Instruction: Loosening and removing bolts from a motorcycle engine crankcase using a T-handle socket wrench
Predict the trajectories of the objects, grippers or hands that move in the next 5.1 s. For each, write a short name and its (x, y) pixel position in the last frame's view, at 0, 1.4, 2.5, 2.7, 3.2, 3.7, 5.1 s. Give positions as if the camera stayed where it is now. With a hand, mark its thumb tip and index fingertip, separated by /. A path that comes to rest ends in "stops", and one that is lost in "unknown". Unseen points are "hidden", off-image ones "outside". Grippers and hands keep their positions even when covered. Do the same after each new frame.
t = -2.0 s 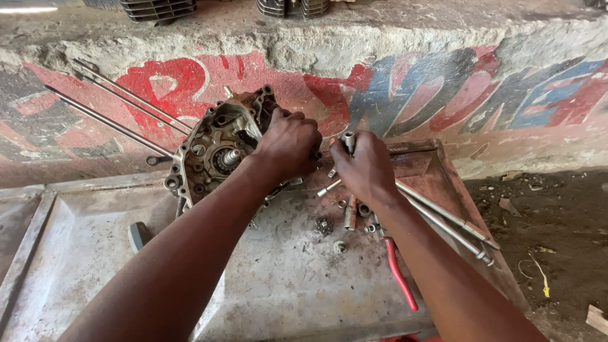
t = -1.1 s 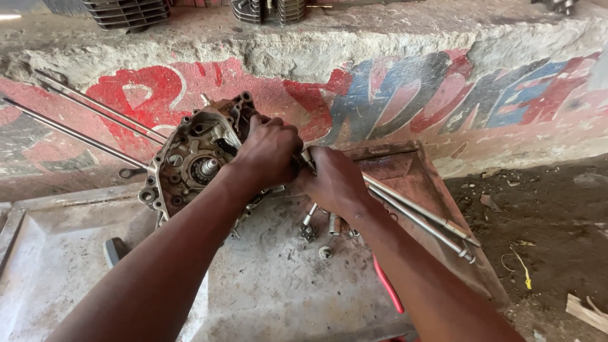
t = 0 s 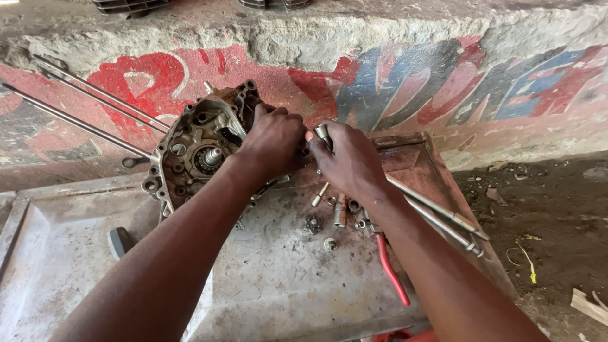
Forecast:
right hand: (311, 137)/(321, 155) (310, 135)/(326, 154) (321, 133)/(329, 150) (324, 131)/(331, 149) (326, 131)/(331, 149) (325, 131)/(329, 149) (319, 139)/(325, 149)

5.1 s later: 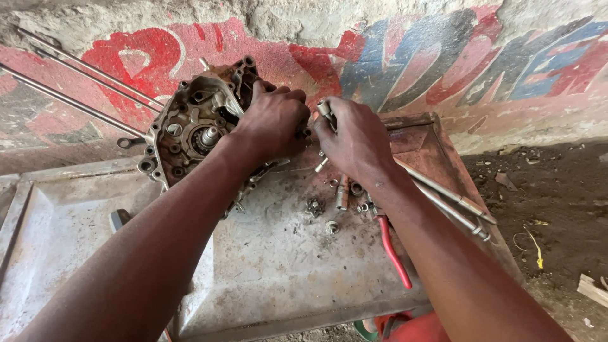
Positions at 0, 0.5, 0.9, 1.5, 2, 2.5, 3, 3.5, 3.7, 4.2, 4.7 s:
T-handle socket wrench: (332, 126) (332, 125) (332, 127) (331, 128) (331, 127) (335, 123) (339, 120) (343, 130) (334, 143) (332, 142) (338, 142)
long thin bolt: hidden hidden hidden hidden hidden hidden hidden hidden (278, 210) (298, 219) (308, 216)
left hand: (295, 141)/(298, 134) (295, 140)/(297, 133) (294, 140)/(298, 134) (296, 141)/(298, 134) (301, 143)/(299, 132) (306, 140)/(296, 135) (302, 137)/(299, 132) (283, 168)/(281, 163) (262, 209)/(258, 202) (281, 224)/(283, 208) (325, 245)/(330, 229)
right hand: (319, 116)/(326, 126) (321, 117)/(325, 126) (321, 117)/(325, 128) (320, 117)/(326, 130) (323, 117)/(327, 129) (326, 116)/(331, 127) (328, 113)/(333, 124) (323, 126)/(332, 140) (315, 139)/(325, 147) (315, 138)/(329, 148) (319, 137)/(333, 148)

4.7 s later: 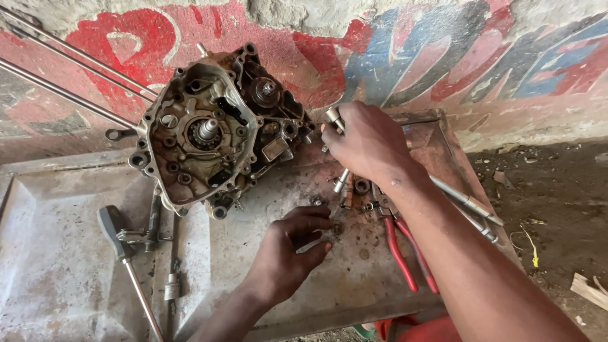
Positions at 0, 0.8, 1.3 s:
T-handle socket wrench: (344, 137) (334, 137) (314, 163)
long thin bolt: (311, 215) (326, 212) (326, 212)
left hand: (329, 246)/(333, 229) (130, 188)/(128, 165) (184, 173)/(118, 133)
right hand: (324, 131)/(339, 143) (326, 140)/(330, 145) (318, 176)/(314, 170)

